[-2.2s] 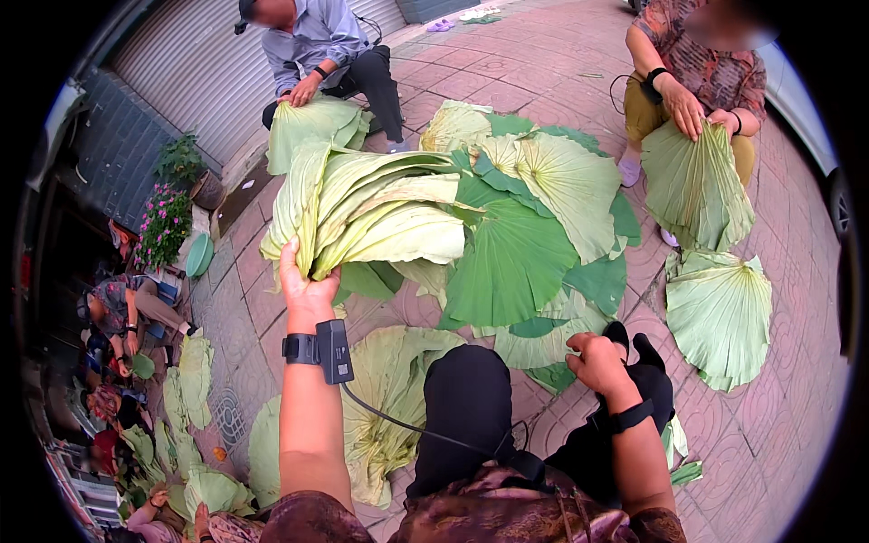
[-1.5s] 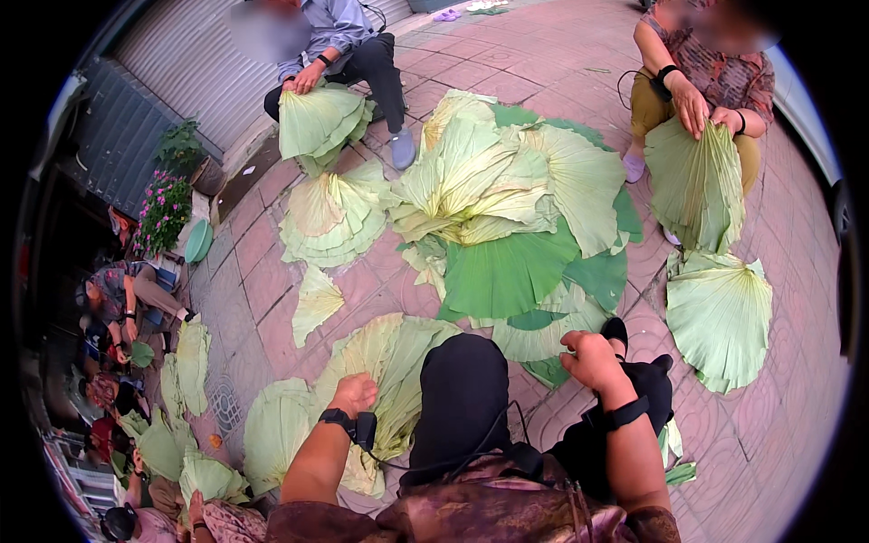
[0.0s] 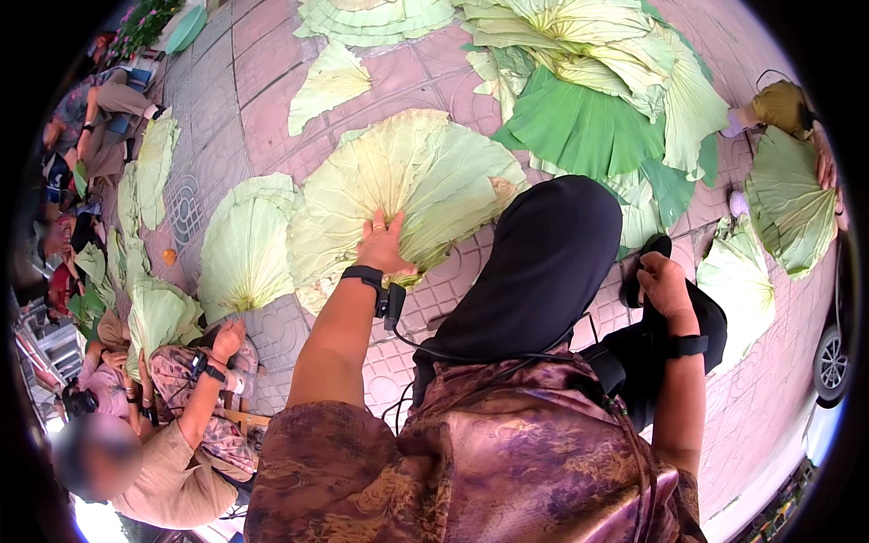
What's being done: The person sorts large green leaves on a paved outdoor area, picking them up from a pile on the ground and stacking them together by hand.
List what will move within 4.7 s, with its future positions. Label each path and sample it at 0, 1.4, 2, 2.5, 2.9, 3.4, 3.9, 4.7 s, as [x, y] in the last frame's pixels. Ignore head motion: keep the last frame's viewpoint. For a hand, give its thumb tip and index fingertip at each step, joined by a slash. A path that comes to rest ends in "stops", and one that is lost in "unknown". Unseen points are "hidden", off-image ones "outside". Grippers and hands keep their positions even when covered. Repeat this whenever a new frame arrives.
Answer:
bunch of broad lotus leaves with brown patches: [401, 187] [311, 89] [585, 63] stops
bunch of pale yellow-green lotus leaves: hidden [416, 201] [416, 201] [416, 201] [389, 214] [396, 211] [393, 205] [375, 82]
left hand: [410, 273]/[398, 210] [284, 48]/[280, 39] outside [370, 221]/[364, 231] [368, 265]/[382, 276] [374, 252]/[396, 254] [360, 236]/[381, 230] [284, 99]/[307, 90]
right hand: [642, 273]/[643, 263] [666, 240]/[669, 225] [688, 238]/[695, 234] [672, 238]/[677, 222] [659, 253]/[661, 240] [626, 286]/[628, 274] [627, 283]/[629, 270] [662, 247]/[666, 231]

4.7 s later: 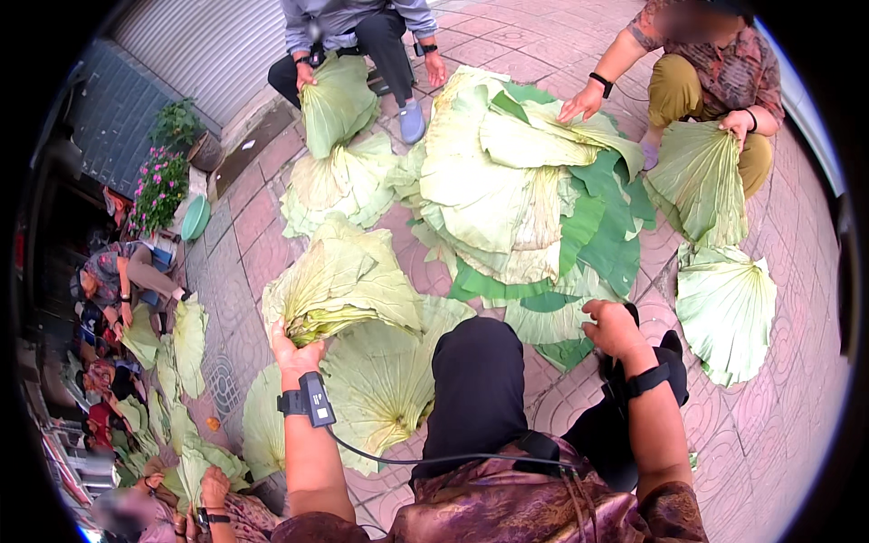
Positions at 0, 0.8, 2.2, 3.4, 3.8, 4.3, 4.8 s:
bunch of pale yellow-green lotus leaves: [339, 285] [492, 178] stops
bunch of light green fan-shaped lotus leaves: [384, 380] [384, 380] [401, 371] [386, 340] [422, 232] [523, 110] [505, 168]
left hand: [279, 313]/[293, 303] [393, 197]/[386, 210] [392, 413]/[408, 409] [339, 351]/[349, 356] [374, 203]/[379, 208] [428, 118]/[426, 151] [380, 400]/[381, 404]
right hand: [588, 326]/[589, 310] [586, 324]/[591, 312] [592, 403]/[595, 392] [624, 326]/[626, 311] [603, 330]/[606, 314] [608, 330]/[616, 319] [604, 336]/[604, 322]

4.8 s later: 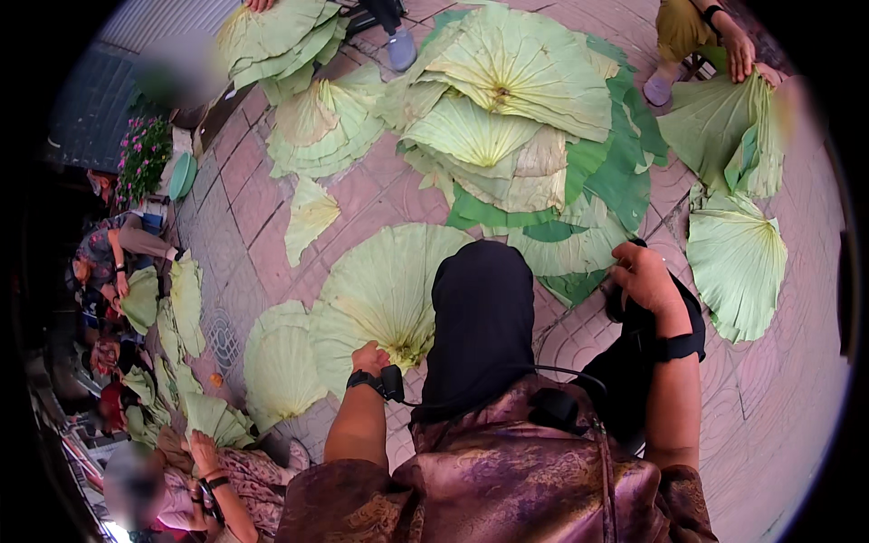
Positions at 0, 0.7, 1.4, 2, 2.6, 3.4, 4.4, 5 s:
bunch of large pale veined lotus leaves: [380, 301] [380, 310] [373, 306] [380, 302] [355, 252] [379, 65] [520, 70] [520, 70]
left hand: [377, 339]/[378, 343] [396, 355]/[412, 359] [380, 338]/[399, 337] [360, 331]/[373, 327] [296, 266]/[303, 266] [269, 94]/[281, 87] [379, 235]/[377, 240] [406, 367]/[416, 374]
right hand: [617, 271]/[617, 256] [579, 345]/[578, 333] [580, 337]/[585, 327] [577, 339]/[578, 328] [559, 333]/[561, 320] [540, 326]/[541, 317] [551, 322]/[554, 311] [588, 342]/[589, 331]

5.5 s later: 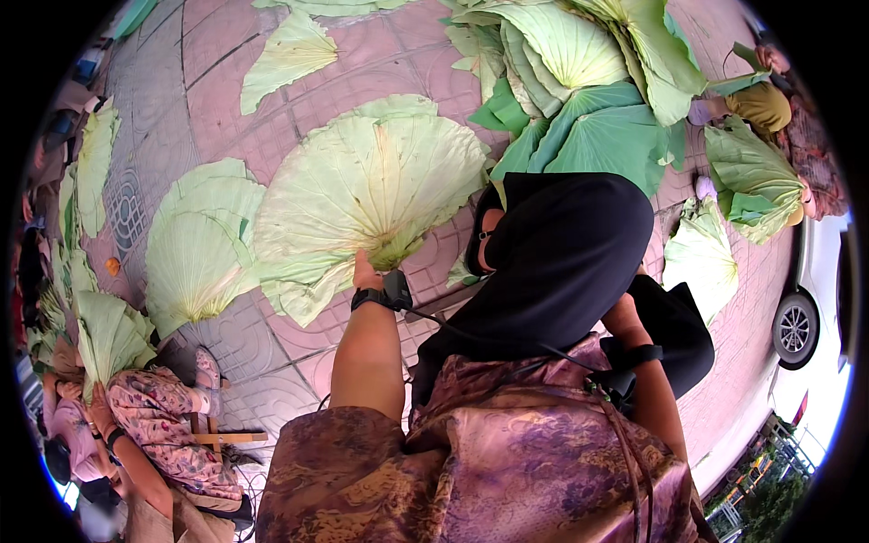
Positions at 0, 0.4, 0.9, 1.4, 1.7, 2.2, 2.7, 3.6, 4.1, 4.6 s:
bunch of wilted ragged lotus leaves: [369, 197] [367, 196] [367, 192] [364, 169] [423, 72] [675, 2] [654, 48] stops
pale folded lotus leaf: hidden hidden hidden [412, 204] [412, 204] [412, 204] [412, 204] [412, 204] [373, 178] [378, 176]
left hand: [358, 244]/[372, 243] [354, 244]/[373, 241] [344, 237]/[364, 236] [309, 196]/[326, 196] [287, 76]/[307, 84] unknown
right hand: [595, 299]/[596, 294] [600, 300]/[596, 291] [591, 294]/[590, 291] [582, 294]/[583, 286] [570, 286]/[570, 275] [559, 274]/[559, 261] [561, 269]/[561, 259] [587, 301]/[588, 294] [590, 297]/[589, 282] [587, 298]/[585, 282]

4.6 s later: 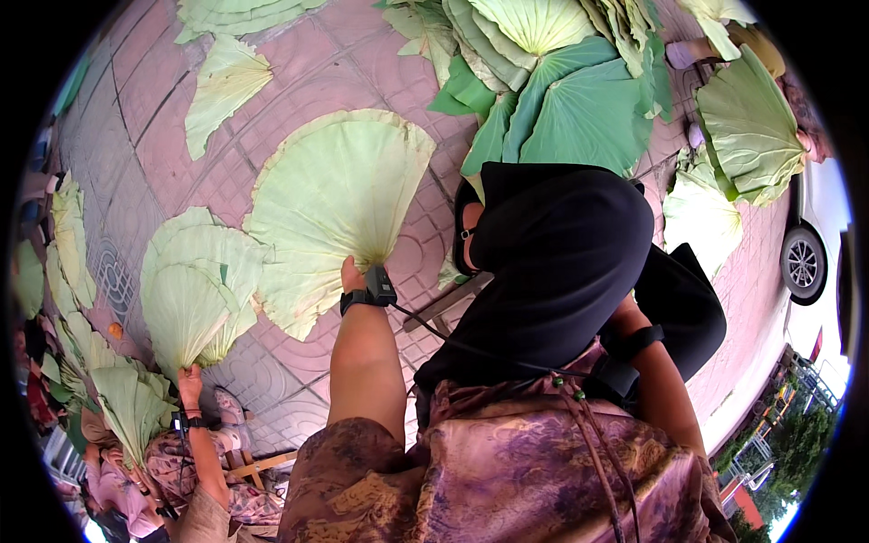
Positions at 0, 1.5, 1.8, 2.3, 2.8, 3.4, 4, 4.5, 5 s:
pale folded lotus leaf: [337, 206] [336, 193] [336, 185] [326, 165] [392, 58] [702, 277] [700, 225] [656, 219] [644, 170]
left hand: [348, 253]/[367, 254] [370, 260]/[367, 253] [375, 260]/[371, 252] [333, 222]/[343, 224] [306, 60]/[305, 56] [672, 201]/[645, 190] [645, 229]/[630, 170] [597, 185]/[597, 123] [614, 115]/[602, 119]
right hand: [585, 284]/[582, 265] [583, 299]/[582, 288] [583, 299]/[582, 289] [570, 280]/[570, 270] [583, 244]/[584, 222] [656, 294]/[675, 191] [637, 241]/[631, 169] [614, 208]/[617, 164] [609, 225]/[607, 175]

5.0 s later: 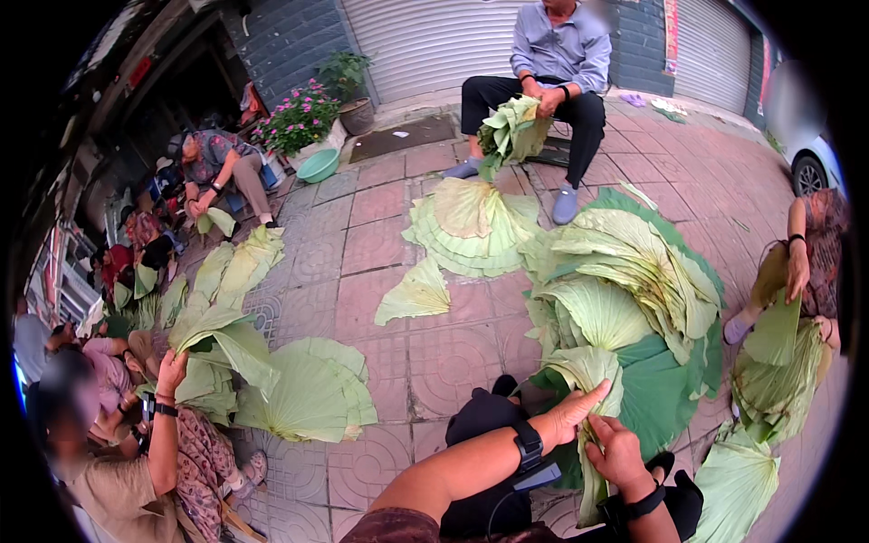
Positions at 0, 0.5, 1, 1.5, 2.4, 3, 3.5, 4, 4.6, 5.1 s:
pale folded lotus leaf: [591, 400] [575, 385] [525, 299] [546, 286] [545, 288] [529, 277] [551, 333] [535, 315] [547, 285] [626, 297]
dark green lotus leaf: [659, 394] [659, 394] [659, 394] [659, 394] [633, 397] [609, 422] [638, 408] [614, 429] [605, 448] [586, 466]
left hand: [606, 383]/[610, 390] [572, 391]/[576, 378] [525, 298]/[516, 280] [548, 288]/[531, 268] [536, 300]/[526, 280] [561, 312]/[560, 299] [565, 348]/[562, 331] [557, 356]/[557, 335] [566, 337]/[569, 305] [602, 384]/[616, 361]
right hand: [589, 448]/[593, 417] [605, 430]/[604, 406] [679, 339]/[677, 333] [617, 411]/[614, 405] [593, 387]/[593, 387] [624, 395]/[624, 392] [668, 409]/[674, 378] [649, 428]/[639, 419] [650, 450]/[646, 445] [641, 449]/[639, 449]

